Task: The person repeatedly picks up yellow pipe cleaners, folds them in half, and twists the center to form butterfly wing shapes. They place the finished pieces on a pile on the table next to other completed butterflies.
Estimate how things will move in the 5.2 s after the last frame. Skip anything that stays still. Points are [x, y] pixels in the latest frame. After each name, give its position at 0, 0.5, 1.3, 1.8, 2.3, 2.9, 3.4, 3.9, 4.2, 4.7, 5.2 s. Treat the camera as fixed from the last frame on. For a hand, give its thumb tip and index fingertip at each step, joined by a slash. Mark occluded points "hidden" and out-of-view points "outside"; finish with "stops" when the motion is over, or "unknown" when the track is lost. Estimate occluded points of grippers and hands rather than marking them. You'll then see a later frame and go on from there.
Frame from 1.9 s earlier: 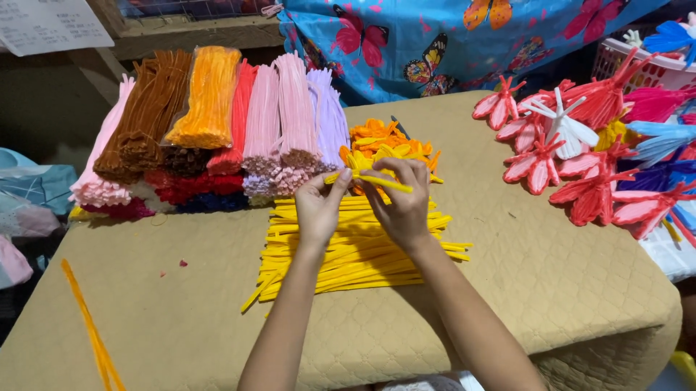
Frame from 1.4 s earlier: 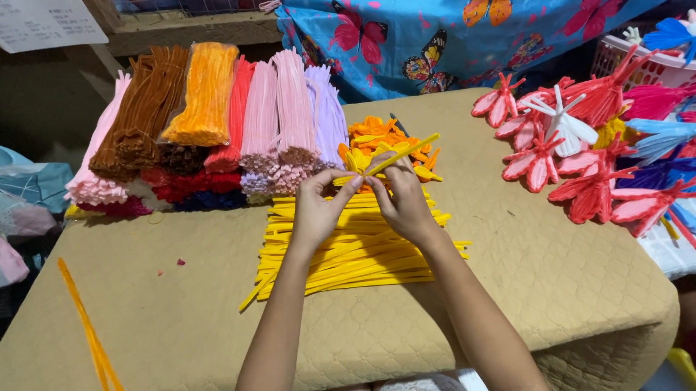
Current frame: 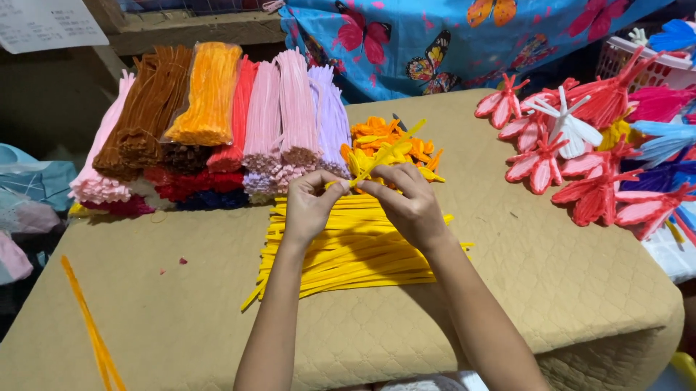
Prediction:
yellow pipe cleaner: [360, 178] [355, 189] [364, 195] [372, 177] [363, 188] [373, 190] [365, 187] [365, 182] [370, 240] [371, 230] [369, 197]
left hand: [348, 182]/[351, 184] [350, 191]/[351, 191] [358, 192]/[355, 194] [370, 186]/[369, 183] [364, 183]/[366, 175] [374, 199]/[371, 198] [359, 178]/[354, 190] [363, 179]/[359, 192] [368, 233]/[369, 238] [364, 243]/[368, 238] [366, 207]/[365, 204]
right hand: [377, 180]/[360, 185] [367, 190]/[359, 187] [367, 190]/[363, 187] [371, 175]/[369, 180] [369, 197]/[369, 199] [379, 185]/[376, 186] [372, 193]/[370, 189] [368, 189]/[367, 191] [388, 237]/[387, 241] [379, 202]/[376, 180] [391, 160]/[392, 157]

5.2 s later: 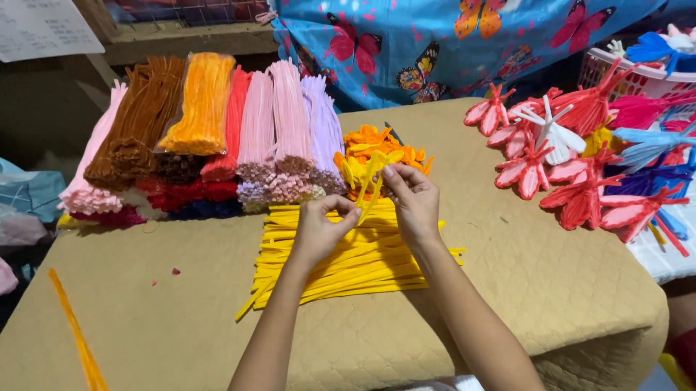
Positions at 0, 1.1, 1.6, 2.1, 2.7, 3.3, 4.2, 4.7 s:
yellow pipe cleaner: [363, 204] [356, 204] [354, 200] [351, 206] [359, 205] [356, 199] [356, 219] [352, 212]
left hand: [361, 214]/[359, 211] [354, 209]/[354, 211] [352, 210]/[353, 209] [355, 214]/[355, 211] [360, 218]/[360, 218] [360, 208]/[361, 218] [359, 224]/[350, 234] [363, 217]/[360, 224]
right hand: [385, 168]/[386, 165] [363, 203]/[360, 201] [364, 206]/[358, 191] [356, 206]/[349, 205] [364, 194]/[366, 174] [365, 196]/[361, 201] [393, 178]/[393, 176] [355, 209]/[356, 202]

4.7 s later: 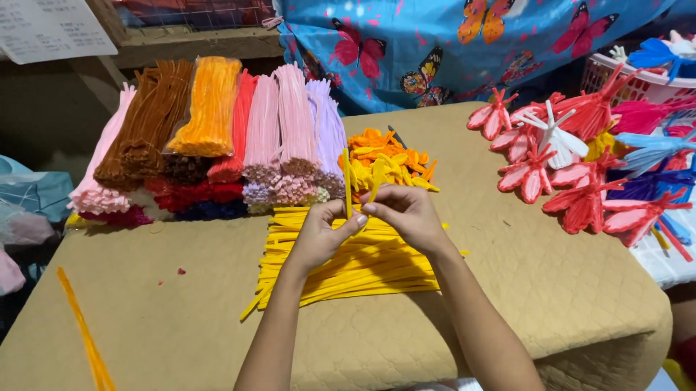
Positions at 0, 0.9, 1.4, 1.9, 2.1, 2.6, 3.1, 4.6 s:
yellow pipe cleaner: [357, 214] [358, 216] [358, 214] [364, 219] [367, 225] [362, 209] [357, 194] [351, 199]
left hand: [368, 219]/[364, 225] [362, 223]/[355, 234] [361, 222]/[351, 234] [366, 229]/[356, 238] [370, 234]/[358, 242] [363, 217]/[359, 220] [360, 198]/[358, 202] [346, 197]/[350, 208]
right hand: [360, 211]/[361, 203] [419, 163]/[415, 155] [408, 170]/[405, 161] [403, 172]/[399, 164] [385, 186]/[382, 176] [371, 202]/[369, 198] [373, 189]/[372, 183] [368, 206]/[359, 208]

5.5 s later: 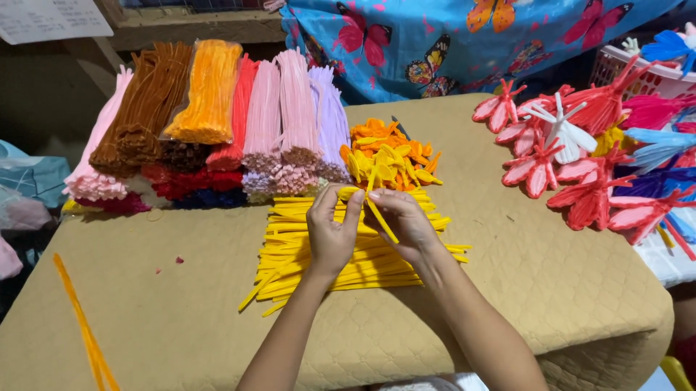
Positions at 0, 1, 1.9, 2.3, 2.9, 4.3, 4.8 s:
yellow pipe cleaner: [361, 195] [363, 186] [364, 205] [370, 200] [363, 188] [359, 187] [338, 191]
left hand: [359, 188]/[361, 196] [351, 183]/[354, 174] [356, 204]/[352, 203] [368, 212]/[369, 209] [361, 190]/[360, 201] [372, 193]/[366, 204] [349, 181]/[353, 192]
right hand: [371, 197]/[372, 202] [372, 186]/[371, 191] [376, 211]/[378, 213] [376, 195]/[373, 197] [371, 196]/[370, 184] [365, 201]/[366, 197] [351, 209]/[354, 191]

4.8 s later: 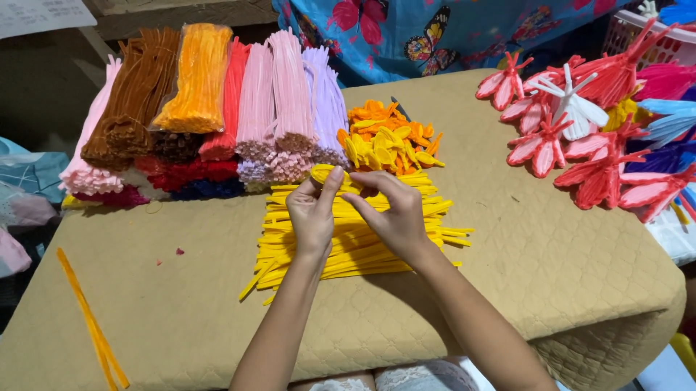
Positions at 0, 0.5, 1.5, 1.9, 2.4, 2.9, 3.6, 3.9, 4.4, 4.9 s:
yellow pipe cleaner: [332, 177] [339, 178] [339, 177] [336, 175] [329, 172] [332, 174] [326, 172] [333, 175] [327, 173] [345, 184]
right hand: [345, 195]/[348, 176] [357, 182]/[354, 190] [359, 186]/[353, 188] [357, 184]/[352, 191] [347, 192]/[349, 176] [352, 182]/[350, 183] [349, 190]/[350, 183] [357, 190]/[354, 199] [350, 188]/[348, 193] [352, 194]/[349, 191]

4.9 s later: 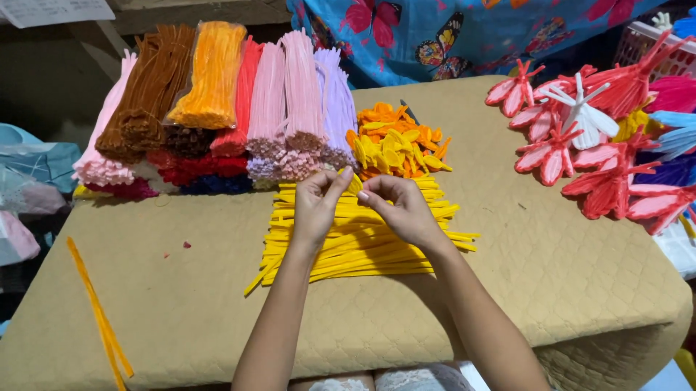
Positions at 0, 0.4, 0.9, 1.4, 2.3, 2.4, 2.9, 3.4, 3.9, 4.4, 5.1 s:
yellow pipe cleaner: hidden hidden hidden [353, 149] [327, 151] [338, 148] [377, 220] [362, 201] [332, 180] [306, 176] [340, 203]
left hand: [352, 170]/[351, 186] [310, 154]/[304, 143] [302, 155]/[295, 142] [323, 161]/[328, 145] [237, 157]/[240, 141] [249, 155]/[254, 140] [348, 167]/[353, 166] [356, 173]/[356, 168] [309, 157]/[319, 163] [267, 168]/[274, 164] [351, 174]/[358, 174]
right hand: [360, 195]/[357, 192] [396, 133]/[402, 131] [370, 210]/[367, 212] [376, 164]/[369, 163] [411, 151]/[413, 149] [424, 140]/[424, 145] [370, 165]/[375, 153] [357, 179]/[355, 170] [346, 192]/[347, 168] [338, 196]/[342, 181] [340, 221]/[338, 219]

